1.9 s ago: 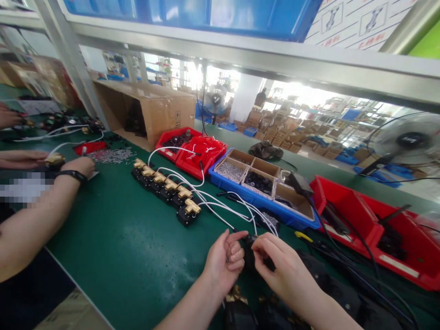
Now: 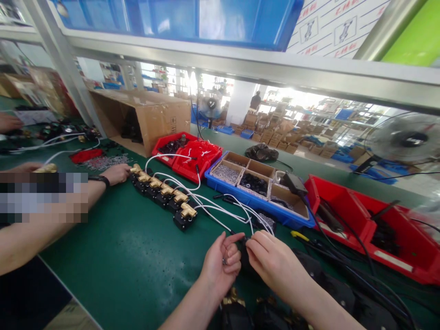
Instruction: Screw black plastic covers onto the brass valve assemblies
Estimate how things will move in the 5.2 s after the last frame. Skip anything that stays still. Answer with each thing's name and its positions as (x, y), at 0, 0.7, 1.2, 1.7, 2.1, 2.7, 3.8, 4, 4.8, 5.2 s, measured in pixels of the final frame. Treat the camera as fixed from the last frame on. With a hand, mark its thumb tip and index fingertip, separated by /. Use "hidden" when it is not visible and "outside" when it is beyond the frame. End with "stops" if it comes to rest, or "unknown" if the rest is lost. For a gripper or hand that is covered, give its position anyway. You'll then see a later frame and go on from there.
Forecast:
handful of small silver screws: (224, 261) (224, 261) (227, 263) (226, 264) (222, 256) hidden (246, 256) (248, 257) (224, 242) (225, 243)
left hand: (225, 234)/(242, 235) (225, 233)/(243, 236) (227, 234)/(246, 237) (228, 234)/(246, 238) (222, 225)/(240, 227) (235, 224)/(260, 229) (242, 222)/(262, 226) (244, 222)/(269, 228) (221, 216)/(234, 214) (222, 217)/(236, 215)
right hand: (252, 246)/(249, 258) (274, 252)/(277, 258) (259, 255)/(258, 266) (256, 254)/(259, 253) (261, 244)/(259, 245) (234, 254)/(225, 259) (270, 264)/(265, 271) (264, 263)/(256, 269) (284, 272)/(279, 279) (279, 265)/(282, 274)

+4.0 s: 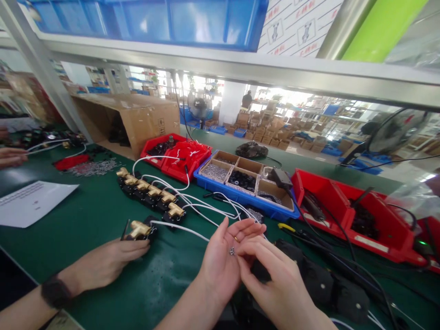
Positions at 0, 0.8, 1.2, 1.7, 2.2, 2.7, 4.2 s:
handful of small silver screws: (232, 251) (211, 239) (212, 240) (236, 252) hidden hidden (202, 251)
left hand: (230, 218)/(251, 222) (208, 215)/(221, 211) (209, 215)/(222, 212) (231, 217)/(255, 222) (246, 228)/(273, 237) (257, 233)/(286, 242) (199, 226)/(209, 217)
right hand: (245, 255)/(237, 261) (267, 263)/(263, 270) (264, 257)/(267, 265) (250, 256)/(236, 245) (255, 261)/(240, 264) (284, 279)/(278, 291) (294, 254)/(292, 262)

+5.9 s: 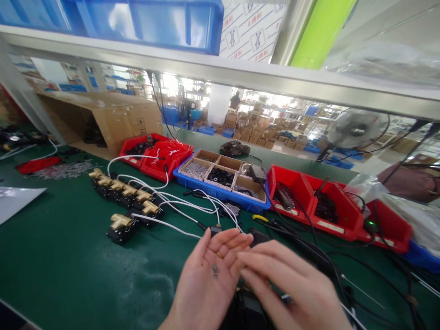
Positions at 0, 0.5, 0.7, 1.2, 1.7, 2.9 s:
handful of small silver screws: (215, 270) (218, 277) (220, 280) (223, 287) (168, 272) hidden
left hand: (210, 230)/(228, 230) (239, 246)/(268, 262) (242, 250)/(274, 265) (219, 240)/(236, 239) (159, 238)/(172, 222) (244, 262)/(272, 272)

